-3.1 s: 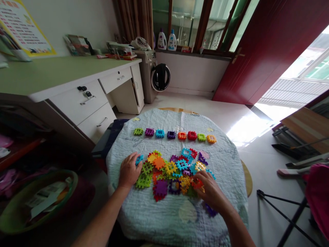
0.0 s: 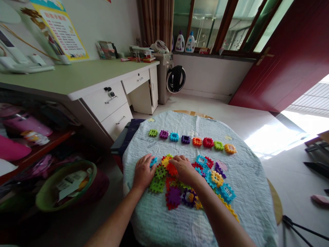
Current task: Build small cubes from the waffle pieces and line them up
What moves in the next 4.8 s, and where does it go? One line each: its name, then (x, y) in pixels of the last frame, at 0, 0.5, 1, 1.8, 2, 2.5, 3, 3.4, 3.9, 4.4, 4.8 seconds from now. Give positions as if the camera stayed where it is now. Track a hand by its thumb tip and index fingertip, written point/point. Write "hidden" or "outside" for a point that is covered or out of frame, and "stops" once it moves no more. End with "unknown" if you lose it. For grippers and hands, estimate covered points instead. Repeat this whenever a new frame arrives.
solid orange square waffle piece: (172, 169) (181, 159) (197, 141) stops
yellow window waffle piece: (217, 178) (217, 178) (217, 178) (217, 178) (217, 178) (217, 178) (217, 178) (217, 178) (217, 178) (223, 176) (220, 179)
right hand: (178, 171)/(170, 166) (184, 165)/(180, 154) (199, 145)/(198, 139) (197, 145)/(196, 137) (202, 142)/(201, 133) (235, 176)/(236, 172) (237, 178)/(236, 175) (237, 178)/(237, 175) (227, 179)/(225, 171) (222, 178)/(222, 169) (220, 179)/(220, 176)

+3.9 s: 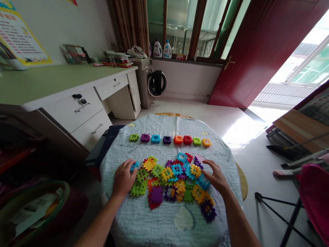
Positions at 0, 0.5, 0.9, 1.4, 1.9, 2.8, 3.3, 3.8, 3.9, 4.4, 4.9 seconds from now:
yellow window waffle piece: (195, 170) (200, 167) (198, 170) (197, 169) (196, 169) (209, 166) (207, 167) (211, 152) (211, 147) (206, 142) (207, 142)
right hand: (203, 169)/(202, 163) (200, 170)/(200, 162) (199, 171)/(199, 168) (198, 170)/(197, 170) (196, 172)/(196, 168) (207, 167)/(210, 162) (204, 167)/(207, 164) (211, 157)/(209, 149) (211, 152)/(208, 144) (206, 145)/(204, 139) (207, 145)/(208, 135)

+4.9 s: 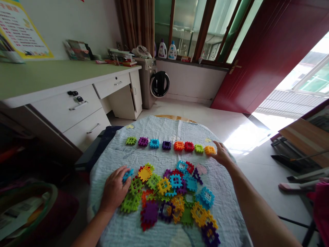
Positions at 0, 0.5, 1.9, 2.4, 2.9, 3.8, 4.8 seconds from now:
light blue square waffle piece: (128, 175) (128, 175) (128, 174) (131, 176) (127, 168) stops
left hand: (130, 176)/(130, 170) (130, 176)/(131, 170) (122, 179)/(128, 169) (122, 185)/(136, 170) (137, 187)/(139, 176) (125, 208)/(137, 190) (129, 209)/(138, 193)
right hand: (211, 154)/(212, 143) (215, 182)/(215, 176) stops

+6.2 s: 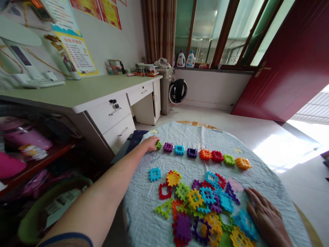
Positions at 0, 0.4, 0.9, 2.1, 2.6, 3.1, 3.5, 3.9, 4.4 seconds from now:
solid yellow square waffle piece: (173, 178) (173, 178) (173, 178) (177, 176) (179, 187) (182, 187) (194, 197) (202, 203) (210, 211)
right hand: (249, 203)/(246, 191) (249, 203)/(246, 190) (249, 198)/(244, 190) (246, 193)/(244, 184) stops

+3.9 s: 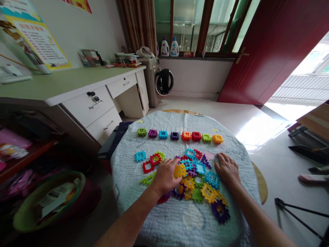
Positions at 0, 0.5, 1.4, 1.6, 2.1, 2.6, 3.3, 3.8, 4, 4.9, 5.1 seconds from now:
solid yellow square waffle piece: (179, 171) (185, 175) (187, 174) (199, 166) (189, 178) (189, 181) (189, 181) (210, 159) (221, 145) (218, 138) (218, 137)
left hand: (180, 177)/(182, 161) (164, 163)/(162, 154) (149, 155)/(148, 152) stops
right hand: (217, 161)/(217, 155) (217, 161)/(217, 155) (187, 178)/(185, 169) (194, 172)/(195, 161) (191, 183)/(187, 172) (190, 187)/(187, 176) (192, 187)/(187, 176) (210, 163)/(208, 155) (220, 149)/(219, 141) (221, 140)/(218, 132) (223, 143)/(223, 134)

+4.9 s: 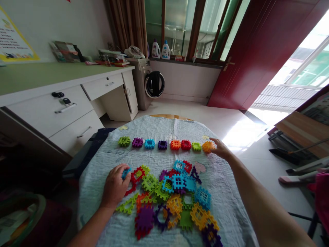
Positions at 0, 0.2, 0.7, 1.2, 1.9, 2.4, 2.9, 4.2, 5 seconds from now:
light blue window waffle piece: (203, 197) (203, 197) (203, 197) (203, 197) (203, 197) (203, 199) (199, 187) (166, 184) (159, 167)
right hand: (211, 149)/(208, 140) (213, 152)/(213, 143) (212, 181)/(210, 174) (213, 181)/(210, 174) (211, 183)/(209, 177) (203, 194)/(204, 189) (197, 186)/(198, 181) (164, 190)/(165, 176) (161, 173)/(158, 163)

